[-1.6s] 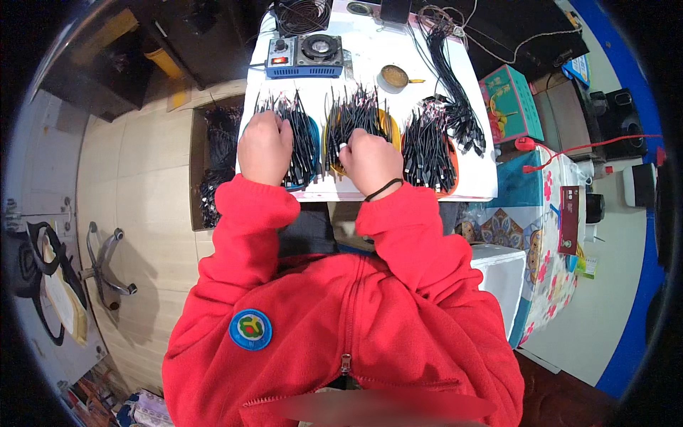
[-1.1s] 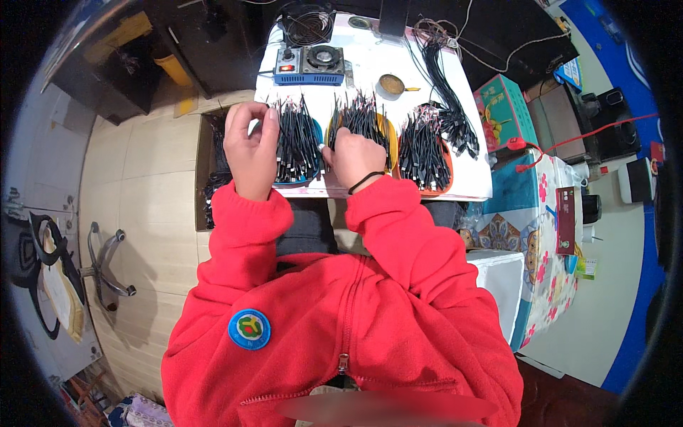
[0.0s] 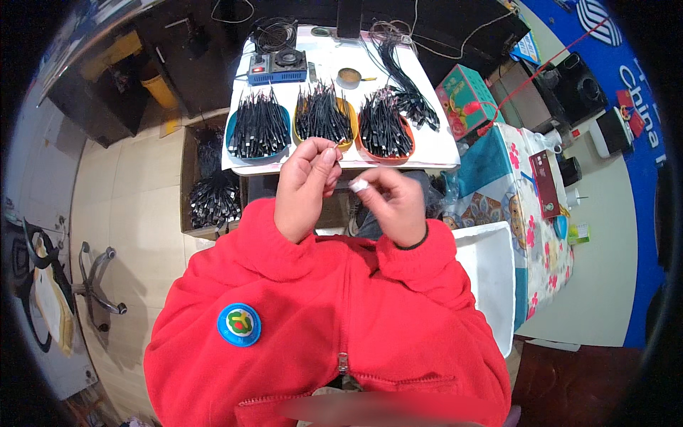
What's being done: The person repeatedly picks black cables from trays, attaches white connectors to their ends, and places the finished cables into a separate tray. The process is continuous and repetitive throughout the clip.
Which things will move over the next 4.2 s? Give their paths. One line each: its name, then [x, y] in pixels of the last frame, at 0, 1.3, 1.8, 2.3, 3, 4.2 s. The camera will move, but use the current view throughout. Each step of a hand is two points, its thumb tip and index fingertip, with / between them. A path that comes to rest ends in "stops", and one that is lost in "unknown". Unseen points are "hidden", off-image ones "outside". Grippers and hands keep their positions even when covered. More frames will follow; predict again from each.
bunch of black cables: [333, 171] [349, 182] [358, 174] [348, 154] [347, 129] [371, 137]
left hand: [333, 152]/[340, 154] [344, 174]/[350, 189] [347, 168]/[354, 187] [346, 153]/[355, 153] [344, 127]/[351, 129] [367, 136]/[374, 138]
right hand: [356, 189]/[357, 180] [360, 183]/[365, 170] [368, 174]/[369, 165] [359, 152]/[348, 142] [395, 125]/[400, 126] [382, 134]/[382, 128]

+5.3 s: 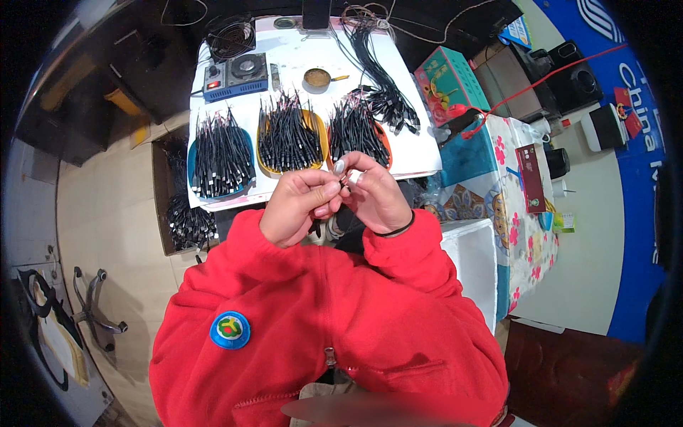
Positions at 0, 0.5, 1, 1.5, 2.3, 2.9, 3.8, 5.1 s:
bunch of black cables: [341, 186] [329, 172] [316, 163] [313, 135] [333, 205] [329, 185] [312, 186] [298, 190]
left hand: [335, 184]/[343, 192] [328, 174]/[339, 176] [317, 164]/[326, 172] [311, 100]/[323, 102] [325, 210]/[330, 227] [321, 185]/[331, 191] [305, 190]/[316, 197] [289, 193]/[297, 199]
right hand: [355, 176]/[344, 166] [364, 113]/[361, 113] [392, 67]/[397, 78] [329, 214]/[335, 205] [355, 182]/[346, 169] [353, 184]/[347, 165] [331, 187]/[329, 181] [228, 71]/[222, 65]

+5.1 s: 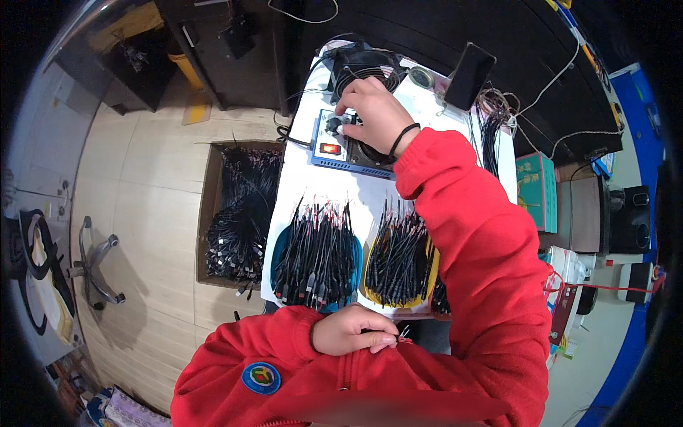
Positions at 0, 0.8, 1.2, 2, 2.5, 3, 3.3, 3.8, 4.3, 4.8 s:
bunch of black cables: [399, 337] [388, 321] [422, 368] [426, 375] [423, 368] [416, 369] [421, 378] stops
left hand: [390, 340]/[393, 342] [383, 325]/[390, 331] [412, 371]/[418, 373] [419, 377]/[426, 375] [414, 371]/[417, 371] [411, 375]/[411, 376] [415, 380]/[413, 383] [407, 381]/[423, 377] [408, 376]/[418, 371] [413, 381]/[417, 375]
right hand: [349, 125]/[343, 112] [445, 198]/[436, 176] [438, 372]/[433, 343] [442, 378]/[438, 349] [437, 366]/[441, 345] [462, 346]/[459, 341] [433, 377]/[440, 377] [431, 384]/[427, 374] [428, 374]/[425, 371] [427, 381]/[435, 380]

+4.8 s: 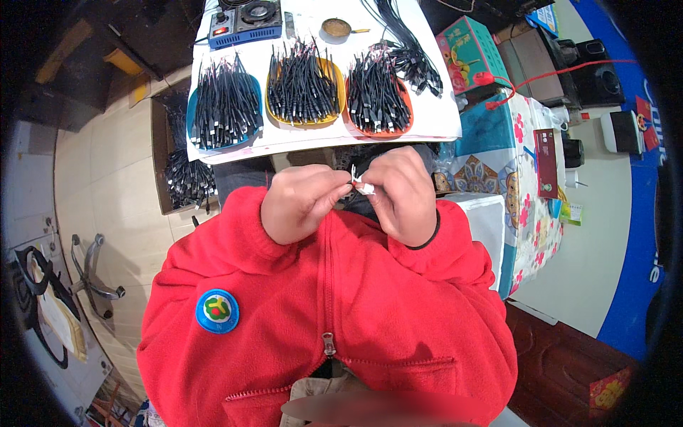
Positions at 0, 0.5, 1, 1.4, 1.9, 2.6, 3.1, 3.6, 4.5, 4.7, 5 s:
bunch of black cables: [352, 181] [346, 195] [342, 194] [346, 190] [345, 195] [350, 211] [353, 204] [308, 147] [290, 121] stops
left hand: [346, 189]/[349, 181] [338, 197]/[346, 197] [335, 195]/[342, 191] [333, 193]/[341, 189] [336, 193]/[343, 187] [342, 208]/[355, 208] [345, 205]/[354, 197] [352, 59]/[359, 53] [312, 24]/[314, 24] stops
right hand: [368, 190]/[369, 176] [365, 199]/[363, 187] [365, 195]/[365, 181] [356, 188]/[349, 189] [358, 198]/[353, 190] [360, 214]/[365, 204] [362, 211]/[367, 196] [337, 190]/[290, 188] [301, 164]/[275, 171] stops

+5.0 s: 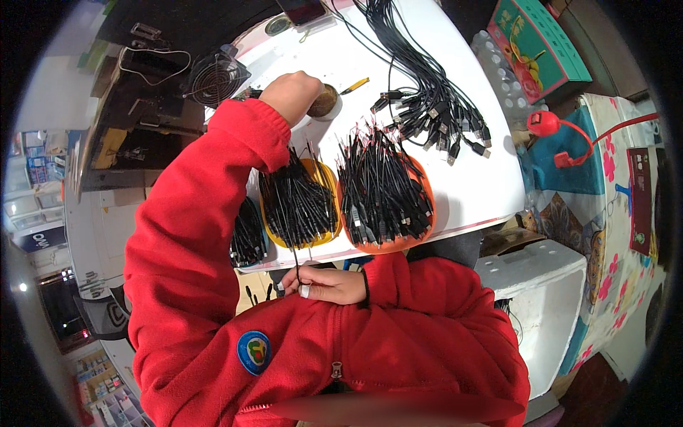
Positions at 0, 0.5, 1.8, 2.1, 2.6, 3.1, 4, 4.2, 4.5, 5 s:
bunch of black cables: [292, 241] [282, 249] [276, 257] [243, 385] outside [509, 287] hidden hidden hidden hidden
bunch of short black cables: hidden hidden hidden hidden hidden hidden hidden [217, 218] [199, 225] [230, 251]
left hand: [304, 96]/[308, 94] [252, 105]/[253, 101] [198, 129]/[199, 125] [212, 358]/[208, 344] [363, 388]/[388, 349] [277, 293]/[284, 285] [232, 199]/[232, 205] [217, 210]/[217, 212] [199, 215]/[199, 211] [221, 236]/[229, 232]
right hand: [301, 292]/[288, 289] [299, 294]/[287, 292] [300, 298]/[291, 289] [318, 336]/[321, 278] outside/[540, 426] [502, 300]/[511, 296] [290, 198]/[308, 190] [295, 193]/[309, 187] [295, 190]/[311, 186] [292, 174]/[304, 169]

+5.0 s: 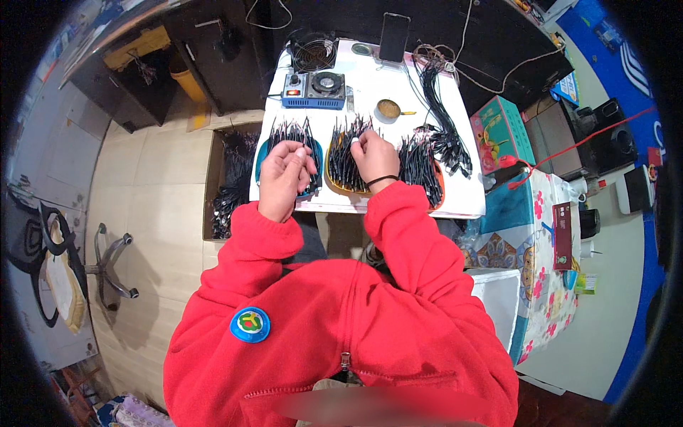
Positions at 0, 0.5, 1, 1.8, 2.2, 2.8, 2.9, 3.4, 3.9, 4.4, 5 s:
bunch of short black cables: [298, 169] [347, 193] [370, 193] [371, 201] [378, 206] [380, 210] [382, 213] [374, 196] [366, 200] [382, 211] [393, 205]
left hand: [303, 150]/[309, 151] [345, 167]/[352, 166] [367, 191]/[374, 192] [368, 199]/[370, 199] [375, 207]/[377, 206] [374, 216]/[381, 206] [374, 218]/[382, 206] [372, 197]/[377, 196] [373, 180]/[379, 178] [386, 195]/[392, 192] [388, 205]/[396, 201]
right hand: [356, 142]/[363, 144] [355, 196]/[358, 192] [389, 194]/[388, 185] [390, 207]/[394, 199] [388, 205]/[388, 194] [392, 202]/[389, 194] [392, 204]/[384, 195] [420, 173]/[429, 174] [410, 196]/[416, 195] [382, 221]/[386, 206] [406, 203]/[406, 196]

